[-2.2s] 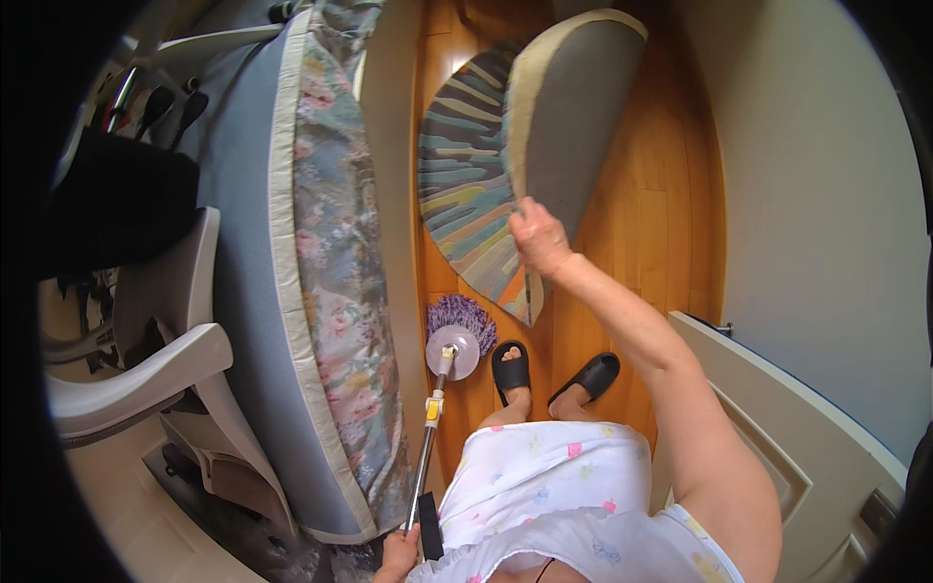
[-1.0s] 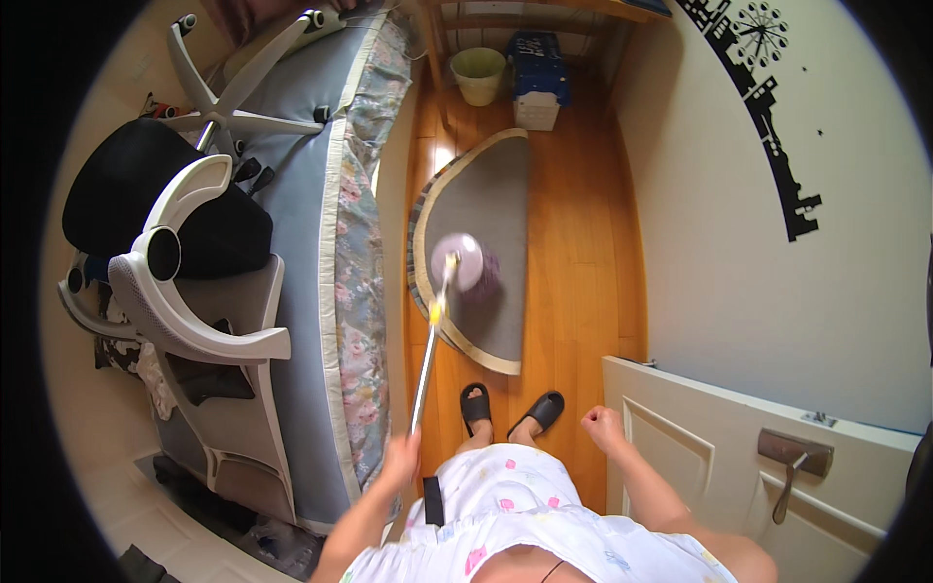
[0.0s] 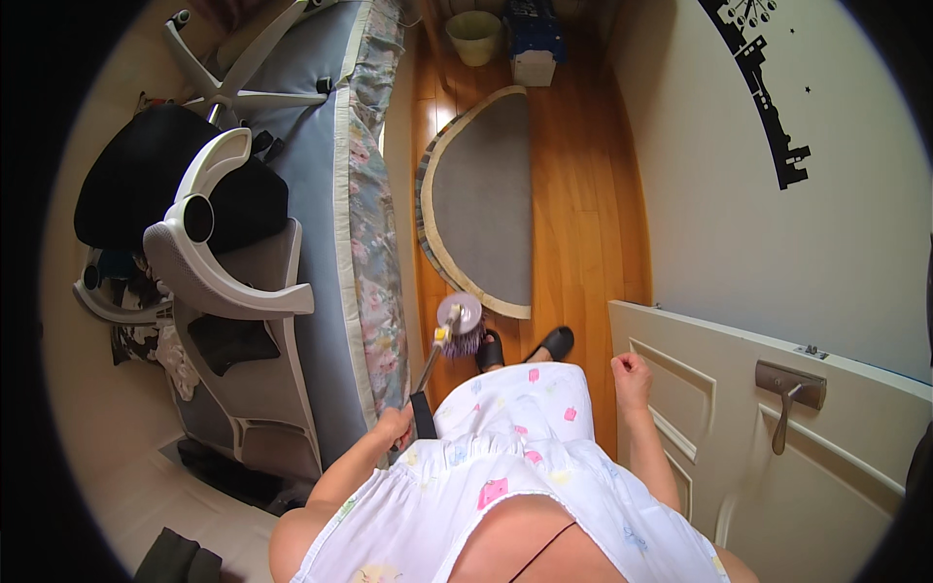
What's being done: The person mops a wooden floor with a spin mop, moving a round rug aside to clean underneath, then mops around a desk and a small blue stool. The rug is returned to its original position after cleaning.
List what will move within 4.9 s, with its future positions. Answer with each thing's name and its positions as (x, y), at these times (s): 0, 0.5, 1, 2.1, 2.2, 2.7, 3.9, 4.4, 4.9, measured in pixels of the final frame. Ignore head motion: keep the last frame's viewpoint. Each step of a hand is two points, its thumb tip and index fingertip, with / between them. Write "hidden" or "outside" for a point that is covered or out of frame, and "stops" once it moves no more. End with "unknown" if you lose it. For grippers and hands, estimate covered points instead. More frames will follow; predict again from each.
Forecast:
spin mop with purple head: (442, 337) (511, 113) (531, 199) (473, 155) (494, 119) (497, 96) (475, 166) (470, 153) (486, 115)
left hand: (414, 400)/(409, 430) (487, 169)/(478, 194) (490, 258)/(477, 266) (456, 224)/(455, 248) (478, 178)/(476, 199) (492, 147)/(493, 164) (526, 197)/(531, 215) (517, 189)/(520, 206) (496, 172)/(495, 185)
right hand: (618, 361)/(619, 362) (633, 336)/(632, 337) (652, 319)/(650, 321) (650, 256)/(649, 258) (652, 242)/(652, 245) (628, 128)/(629, 130) (475, 16)/(476, 16) (493, 19)/(483, 14) (582, 66)/(586, 68)

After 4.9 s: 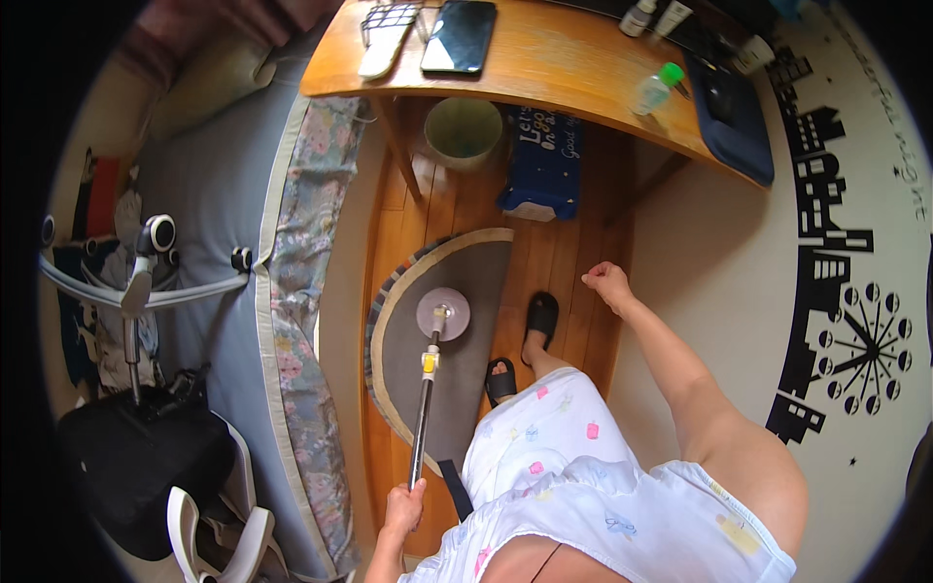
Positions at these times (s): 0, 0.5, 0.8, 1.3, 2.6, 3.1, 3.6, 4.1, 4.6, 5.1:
spin mop with purple head: (430, 363) (520, 316) (562, 280) (559, 265) (559, 234) (574, 220) (595, 172) (582, 228) (604, 204) (581, 235)
left hand: (423, 481)/(419, 500) (458, 432)/(441, 450) (505, 377)/(485, 387) (507, 351)/(488, 359) (542, 286)/(531, 297) (549, 286)/(538, 305) (582, 209)/(576, 226) (547, 287)/(534, 304) (577, 247)/(567, 255) (529, 285)/(512, 298)
right hand: (584, 275)/(590, 273) (582, 247)/(583, 242) (575, 224)/(578, 219) (548, 217)/(556, 206) (554, 217)/(561, 208) (598, 233)/(603, 231) (617, 237)/(621, 230) (615, 246)/(618, 240) (621, 254)/(623, 248) (620, 254)/(622, 248)

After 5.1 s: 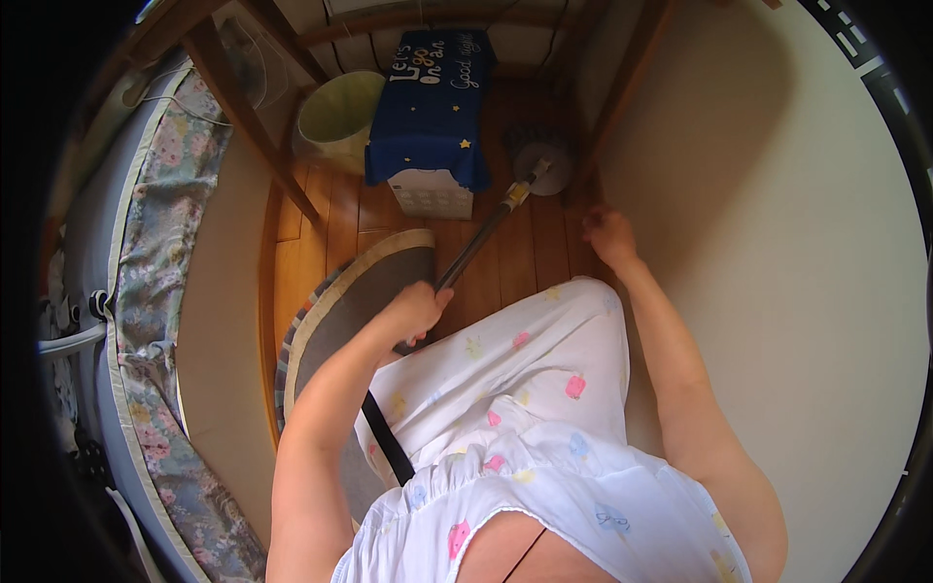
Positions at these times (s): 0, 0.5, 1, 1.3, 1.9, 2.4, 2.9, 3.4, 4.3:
spin mop with purple head: (516, 194) (490, 194) (497, 168) (468, 218) (475, 214) (465, 225) (460, 240) (504, 142) (505, 139)
left hand: (449, 293)/(428, 319) (439, 295)/(425, 323) (453, 270)/(443, 289) (455, 267)/(441, 285) (473, 234)/(461, 251) (459, 252)/(444, 269) (462, 251)/(443, 267) (464, 240)/(446, 257) (454, 243)/(434, 263)
right hand: (590, 220)/(591, 213) (569, 145)/(570, 150) (573, 106)/(569, 110) (559, 99)/(558, 103) (558, 146)/(562, 142) (557, 116)/(563, 115) (560, 94)/(567, 95) (556, 83)/(566, 84) (559, 71)/(574, 74)

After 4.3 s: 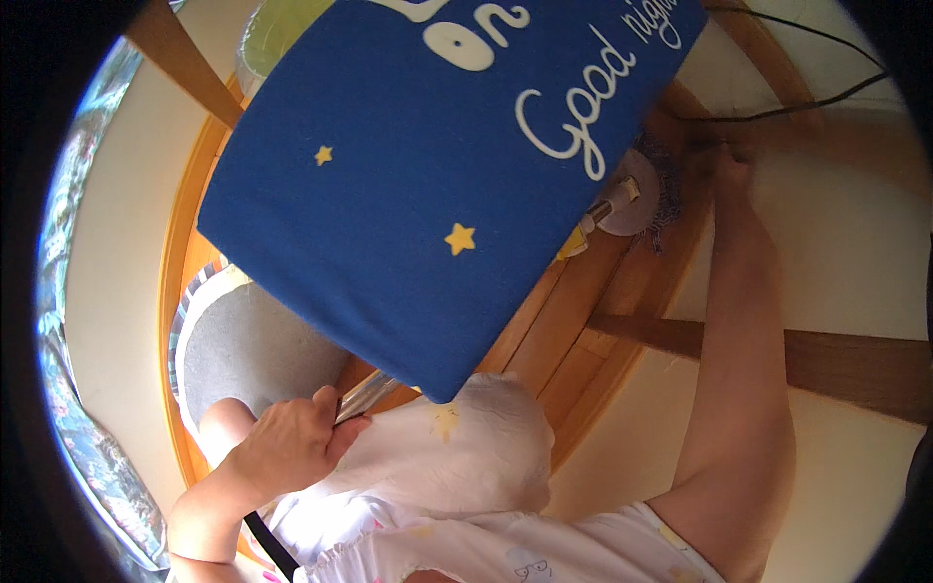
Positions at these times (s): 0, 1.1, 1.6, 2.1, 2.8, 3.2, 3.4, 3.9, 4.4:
spin mop with purple head: (577, 239) (612, 228) (642, 206) (587, 231) (550, 275) (539, 284) (531, 282) (603, 245) (541, 312)
left hand: (365, 421)/(327, 424) (426, 380)/(411, 370) (480, 344)/(478, 333) (386, 378)/(360, 371) (340, 441)/(307, 438) (347, 444)/(313, 443) (346, 441)/(314, 440) (418, 387)/(393, 382) (319, 426)/(291, 412)
right hand: (722, 139)/(733, 154) (756, 145)/(758, 164) (735, 160)/(757, 175) (750, 150)/(761, 172) (732, 151)/(751, 171) (698, 166)/(715, 154) (696, 158)/(710, 148) (649, 276)/(679, 268) (595, 295)/(615, 278)

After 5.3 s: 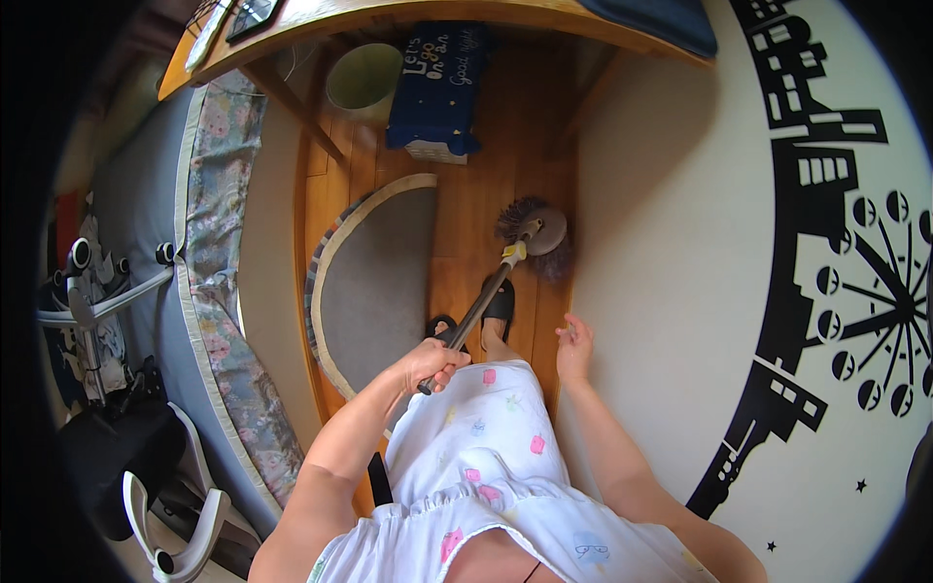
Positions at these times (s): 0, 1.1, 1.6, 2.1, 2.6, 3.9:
spin mop with purple head: (513, 254) (513, 268) (474, 210) (390, 252) (437, 206) (437, 206)
left hand: (467, 351)/(451, 359) (459, 341)/(438, 363) (399, 277)/(380, 288) (302, 301)/(292, 296) (362, 162)/(359, 158) (440, 126)/(439, 124)
right hand: (566, 331)/(566, 315) (569, 351)/(567, 339) (545, 286)/(539, 278) (502, 181)/(499, 173) (484, 114)/(487, 111) (493, 110)/(475, 117)

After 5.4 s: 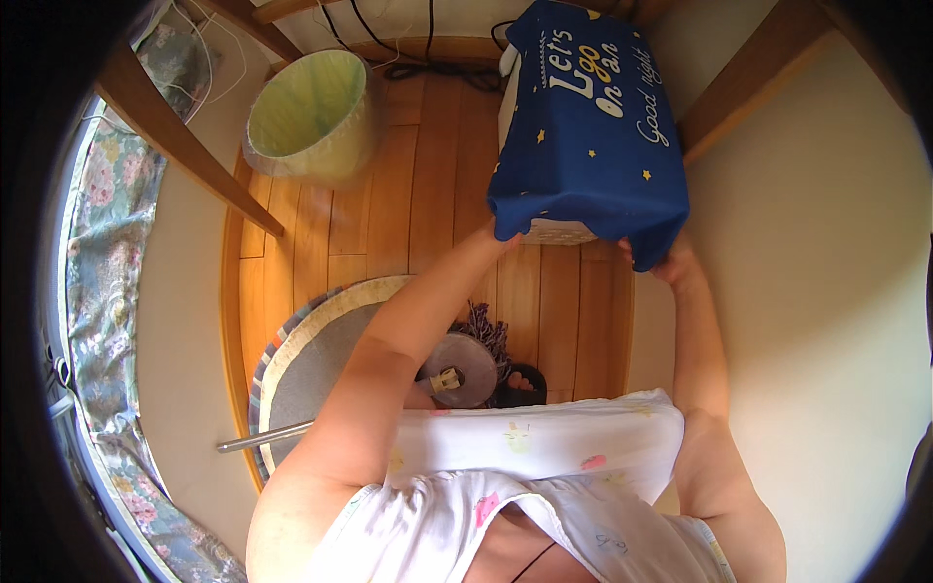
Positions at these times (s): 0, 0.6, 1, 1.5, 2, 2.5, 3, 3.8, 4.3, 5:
spin mop with purple head: (442, 380) (442, 380) (343, 423) (312, 357) (359, 260) (427, 111) (328, 248) (303, 158) (377, 121) (307, 131)
left hand: (562, 201)/(552, 184) (363, 343)/(356, 323) (329, 435)/(315, 426) (321, 389)/(302, 379) (345, 341)/(333, 329) (418, 163)/(411, 183) (327, 310)/(326, 325) (341, 258)/(335, 283) (385, 212)/(379, 226) (346, 232)/(341, 251)
right hand: (648, 214)/(634, 213) (585, 306)/(590, 305) (549, 288)/(550, 280) (558, 285)/(555, 278) (544, 284)/(540, 274) (540, 274)/(531, 267) (501, 279)/(495, 271) (485, 154)/(486, 159) (467, 169)/(471, 171) (475, 93)/(479, 88)

